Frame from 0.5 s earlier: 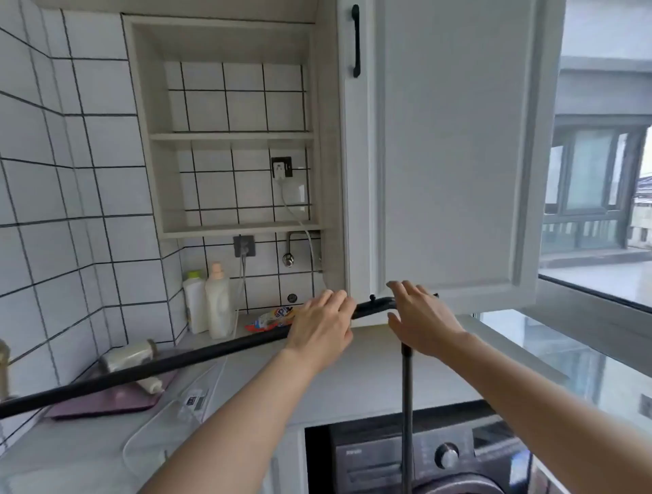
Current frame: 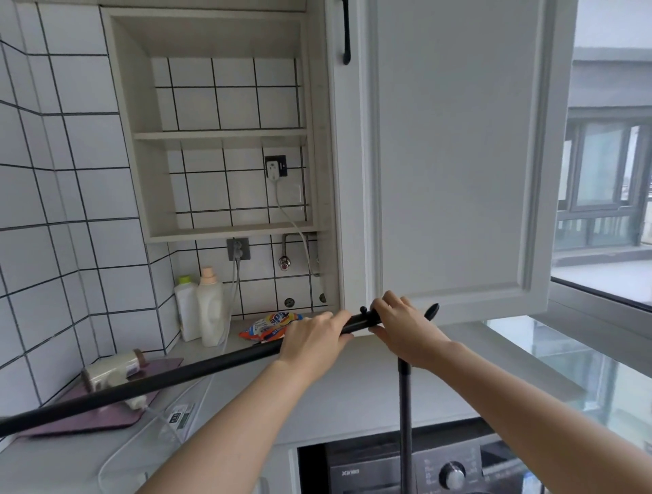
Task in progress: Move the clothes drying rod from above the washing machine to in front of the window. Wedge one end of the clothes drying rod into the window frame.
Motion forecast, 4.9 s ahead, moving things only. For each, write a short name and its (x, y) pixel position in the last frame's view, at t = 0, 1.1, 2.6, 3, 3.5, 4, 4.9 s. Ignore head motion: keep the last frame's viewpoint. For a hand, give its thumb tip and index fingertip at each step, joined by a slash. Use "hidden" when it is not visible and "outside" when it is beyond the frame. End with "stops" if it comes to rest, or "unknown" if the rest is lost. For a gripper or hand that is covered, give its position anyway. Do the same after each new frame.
black clothes drying rack: (204, 368) outside hidden hidden hidden hidden hidden
left hand: (354, 326)/(349, 314) outside unknown
right hand: (372, 325)/(376, 314) outside unknown

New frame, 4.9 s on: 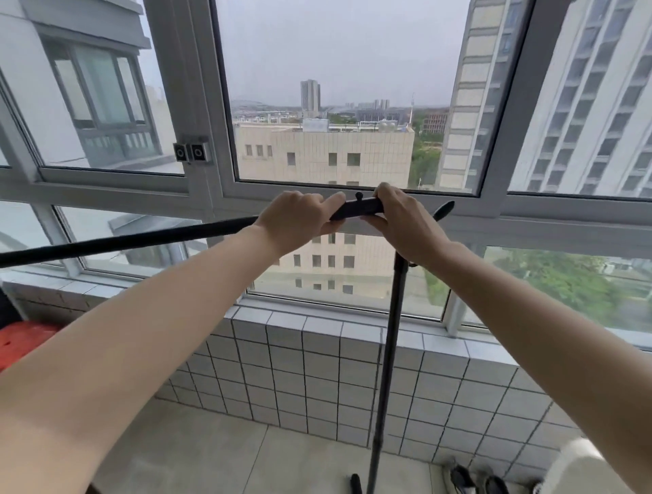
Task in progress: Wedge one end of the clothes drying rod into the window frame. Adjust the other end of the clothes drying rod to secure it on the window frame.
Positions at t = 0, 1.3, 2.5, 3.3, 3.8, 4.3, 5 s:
black clothes drying rack: (168, 236) (331, 231) (330, 231) (291, 236) (292, 216) (272, 203) (294, 189)
left hand: (340, 216)/(333, 197) (484, 202)/(467, 188) (79, 291)/(63, 265) (101, 317)/(66, 319) (132, 273)/(105, 265) (170, 243)/(153, 235) (208, 224)/(193, 217)
right hand: (363, 212)/(381, 207) (504, 199)/(506, 204) (156, 282)/(147, 251) (105, 272)/(143, 257) (136, 230)/(169, 223) (172, 211)/(197, 209) (209, 194)/(231, 196)

